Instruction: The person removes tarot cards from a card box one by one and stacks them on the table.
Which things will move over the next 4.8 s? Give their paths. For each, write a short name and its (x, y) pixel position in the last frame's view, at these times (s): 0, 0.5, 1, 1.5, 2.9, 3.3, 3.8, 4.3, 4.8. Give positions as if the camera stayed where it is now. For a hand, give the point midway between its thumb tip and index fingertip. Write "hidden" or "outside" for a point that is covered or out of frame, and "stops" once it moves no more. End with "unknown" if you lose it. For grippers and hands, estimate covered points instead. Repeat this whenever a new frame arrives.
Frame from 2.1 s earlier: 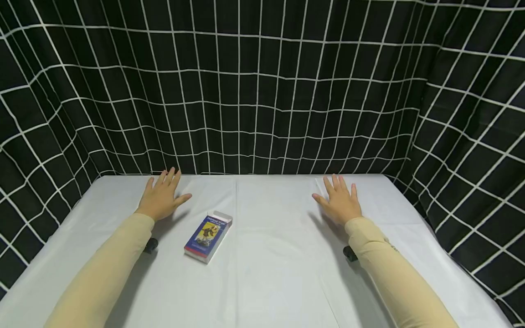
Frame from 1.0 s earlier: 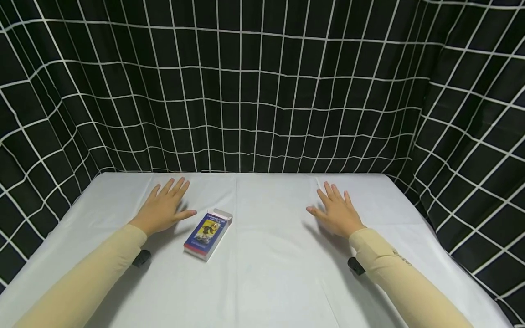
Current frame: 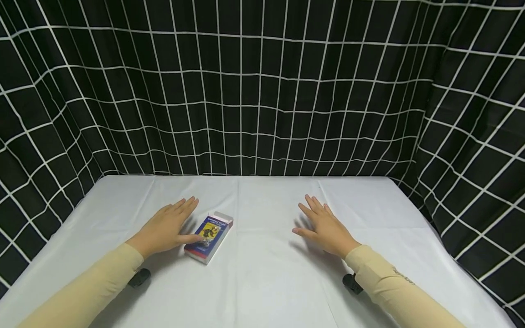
purple tarot card box: (208, 237) (209, 236) (211, 234) (214, 234) (230, 237) (235, 233) (243, 236) (247, 239) (249, 242)
left hand: (217, 213) (223, 222) (228, 225) (228, 226) (240, 233) (247, 227) (256, 228) (260, 230) (262, 232)
right hand: (306, 211) (298, 216) (290, 216) (288, 213) (280, 216) (278, 218) (280, 221) (279, 224) (281, 228)

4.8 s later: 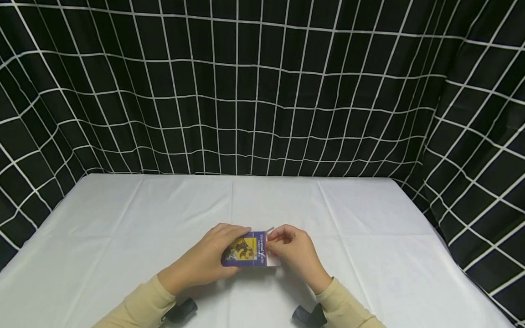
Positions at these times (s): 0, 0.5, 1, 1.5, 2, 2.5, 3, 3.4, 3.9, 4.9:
purple tarot card box: (244, 250) (243, 248) (242, 245) (241, 242) (240, 239) (236, 237) (234, 235) (233, 233) (232, 231) (229, 229)
tarot card with red-robed figure on dark background: hidden (271, 250) (270, 246) (270, 244) (271, 241) (272, 237) (273, 236) (274, 236) (276, 235) (289, 213)
left hand: (258, 240) (257, 239) (255, 237) (254, 234) (253, 232) (250, 230) (249, 227) (248, 226) (247, 225) (244, 223)
right hand: (279, 235) (278, 232) (282, 227) (286, 225) (289, 223) (295, 220) (299, 219) (302, 219) (306, 220) (319, 218)

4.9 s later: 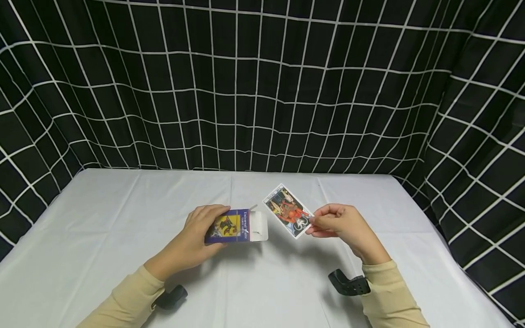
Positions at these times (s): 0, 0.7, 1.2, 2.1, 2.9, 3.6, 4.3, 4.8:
tarot card with red-robed figure on dark background: (289, 210) (290, 208) (287, 214) (287, 221) (288, 224) (288, 224) (286, 216) (286, 216)
right hand: (318, 216) (311, 219) (307, 223) (308, 229) (309, 234) (309, 233) (298, 221) (288, 222)

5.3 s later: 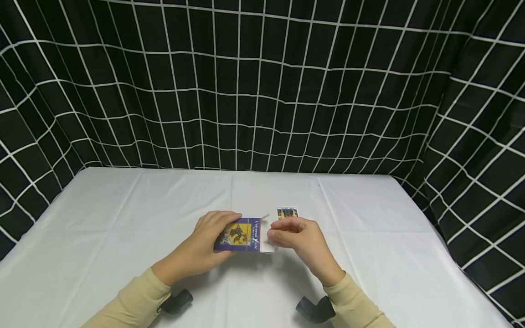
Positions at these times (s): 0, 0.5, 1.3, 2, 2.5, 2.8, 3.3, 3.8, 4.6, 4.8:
tarot card with white-robed figure and red wings: hidden hidden hidden (269, 243) (268, 239) (269, 238) (271, 237) (274, 236) (281, 236) (285, 235)
right hand: (281, 225) (279, 225) (278, 229) (280, 227) (284, 222) (287, 220) (292, 218) (298, 217) (309, 218) (314, 219)

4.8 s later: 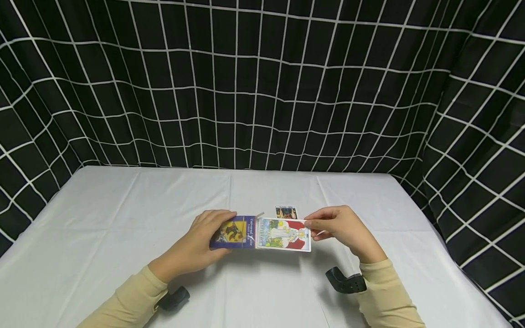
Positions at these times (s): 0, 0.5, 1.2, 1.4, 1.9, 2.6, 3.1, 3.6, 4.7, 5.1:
tarot card with white-robed figure and red wings: (283, 234) (293, 221) (297, 210) (296, 210) (291, 213) (287, 220) (288, 221) (287, 221) (286, 212) (286, 212)
right hand: (312, 217) (323, 214) (321, 215) (318, 217) (311, 221) (307, 230) (308, 232) (308, 231) (301, 215) (287, 216)

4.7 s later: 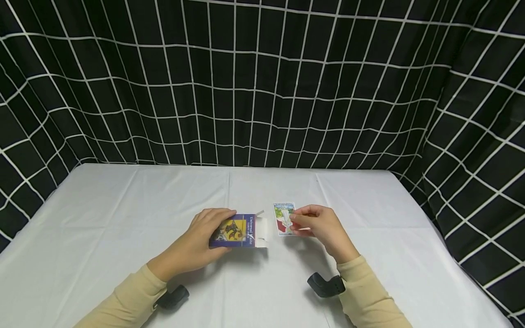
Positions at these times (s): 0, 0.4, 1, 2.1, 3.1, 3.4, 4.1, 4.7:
right hand: (300, 212) (286, 214) (272, 218) (272, 218) (274, 219) (275, 219) (284, 216) (291, 217)

